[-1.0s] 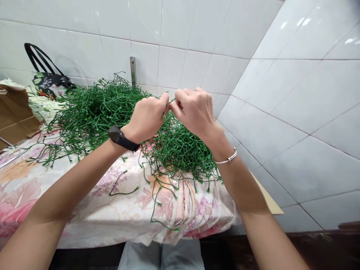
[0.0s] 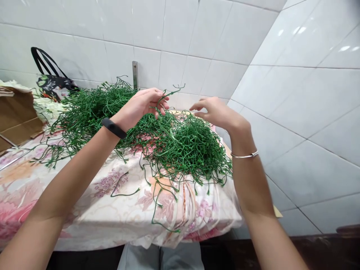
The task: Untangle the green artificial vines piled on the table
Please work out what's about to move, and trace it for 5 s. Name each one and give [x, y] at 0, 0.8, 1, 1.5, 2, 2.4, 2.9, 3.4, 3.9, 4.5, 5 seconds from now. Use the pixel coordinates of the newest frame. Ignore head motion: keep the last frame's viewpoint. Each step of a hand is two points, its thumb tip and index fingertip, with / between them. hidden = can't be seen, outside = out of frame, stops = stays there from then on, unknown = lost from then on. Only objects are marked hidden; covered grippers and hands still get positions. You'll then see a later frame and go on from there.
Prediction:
branched green vine sprig: [168, 94] [176, 97] [191, 84] [202, 106] hidden hidden hidden hidden hidden hidden hidden
left hand: [163, 95]/[168, 100] [139, 74]/[144, 76] [134, 73]/[138, 77] [144, 81]/[143, 82] [154, 89]/[153, 91] [181, 134]/[184, 123] [182, 159]/[181, 139] [175, 148]/[181, 137] [178, 142]/[181, 133] [164, 136]/[173, 135] [154, 164]/[161, 170]
right hand: [194, 113]/[189, 112] [180, 105]/[176, 116] [195, 89]/[181, 100] [210, 100]/[212, 116] unknown

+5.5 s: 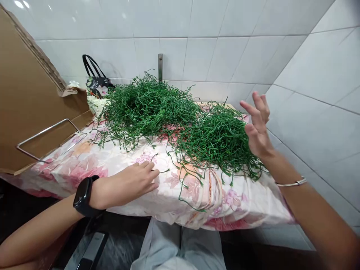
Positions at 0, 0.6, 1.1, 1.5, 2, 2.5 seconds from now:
long bent green vine strand: [183, 197] [183, 197] [183, 197] [184, 192] [184, 187] hidden
left hand: [156, 184]/[154, 183] [205, 176]/[201, 160] [188, 166]/[199, 153] [186, 163]/[199, 151] [185, 151]/[193, 140] [187, 142]/[190, 120]
right hand: [244, 123]/[241, 102] [198, 91]/[189, 92] [194, 190]/[180, 189] [181, 211]/[168, 184] [180, 176]/[169, 164] [186, 147]/[181, 131]

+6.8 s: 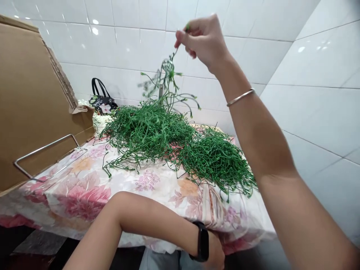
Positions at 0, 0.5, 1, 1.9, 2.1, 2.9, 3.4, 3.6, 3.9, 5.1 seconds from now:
tangled green vine cluster: [169, 79] [241, 88] [225, 107] [221, 117] [218, 103] [181, 95] [225, 102] [223, 110] [199, 94] [207, 117]
left hand: [211, 260]/[205, 257] [303, 266]/[288, 248] [232, 115]/[227, 108] [220, 118]/[218, 115] [215, 103]/[212, 104] [172, 93]/[180, 97] [177, 81]/[169, 70] [219, 114]/[222, 92] [199, 101]/[198, 94] [207, 122]/[207, 116]
right hand: [179, 26]/[182, 41] [288, 42]/[265, 52] [276, 108]/[258, 93] [244, 108]/[233, 101] [231, 122]/[225, 101] [202, 147]/[192, 131] [230, 103]/[221, 108] [227, 109]/[213, 117] [248, 96]/[222, 102] [214, 116]/[209, 116]

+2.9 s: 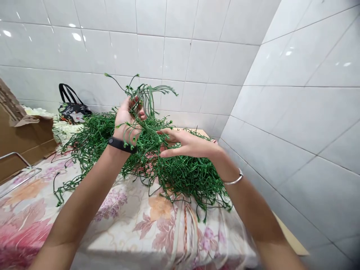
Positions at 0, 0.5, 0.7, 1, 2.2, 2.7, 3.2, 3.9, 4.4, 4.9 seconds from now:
tangled green vine cluster: [141, 97] [187, 102] [182, 111] [156, 95] [172, 120] [172, 122] [174, 124] [174, 129] [173, 127] [176, 123]
left hand: [131, 95]/[138, 99] [125, 80]/[113, 67] [175, 117]/[175, 90] [157, 103]/[156, 95] [172, 126]/[173, 119] [171, 122]/[173, 122] [169, 125]/[169, 125] [170, 129]/[170, 132] [171, 131]/[174, 130] [179, 126]/[176, 124]
right hand: [164, 156]/[157, 137] [191, 104]/[185, 109] [185, 110]/[175, 120] [207, 94]/[186, 103] [177, 119]/[174, 119] [180, 123]/[182, 127] [182, 123]/[185, 126] [179, 130]/[183, 129] [178, 130]/[182, 127] [175, 126]/[176, 117]

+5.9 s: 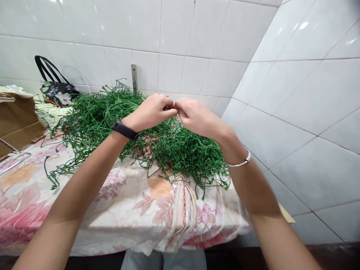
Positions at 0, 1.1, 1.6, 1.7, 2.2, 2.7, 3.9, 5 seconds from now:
tangled green vine cluster: [174, 108] [167, 97] [174, 99] [175, 104] [173, 99] [170, 147] [165, 165] [166, 171]
right hand: [179, 112]/[177, 118] [182, 93]/[176, 96] [181, 102]/[179, 101] [182, 102]/[181, 101] [177, 101]/[180, 99] [175, 146]/[180, 145] [172, 163]/[173, 162] [170, 167]/[168, 170]

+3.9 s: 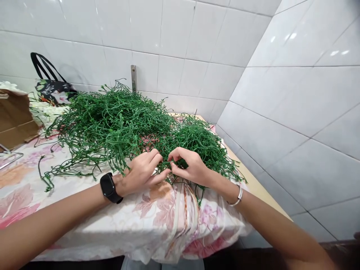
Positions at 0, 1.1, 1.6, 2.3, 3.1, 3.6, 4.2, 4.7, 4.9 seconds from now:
tangled green vine cluster: [166, 165] [166, 171] [167, 175] [160, 174] [165, 172] [167, 171] [152, 155] [157, 162] [158, 166]
left hand: [167, 167]/[161, 164] [168, 169]/[162, 170] [167, 174]/[161, 178] [162, 175]/[151, 179] [166, 168]/[154, 166] [168, 171]/[159, 177] [152, 149]/[150, 156] [157, 157]/[159, 154] [159, 160]/[161, 157]
right hand: [173, 163]/[174, 162] [170, 167]/[168, 170] [174, 172]/[171, 175] [174, 175]/[159, 180] [171, 171]/[168, 170] [170, 168]/[174, 174] [180, 148]/[172, 143] [167, 166]/[171, 163] [164, 169]/[173, 166]

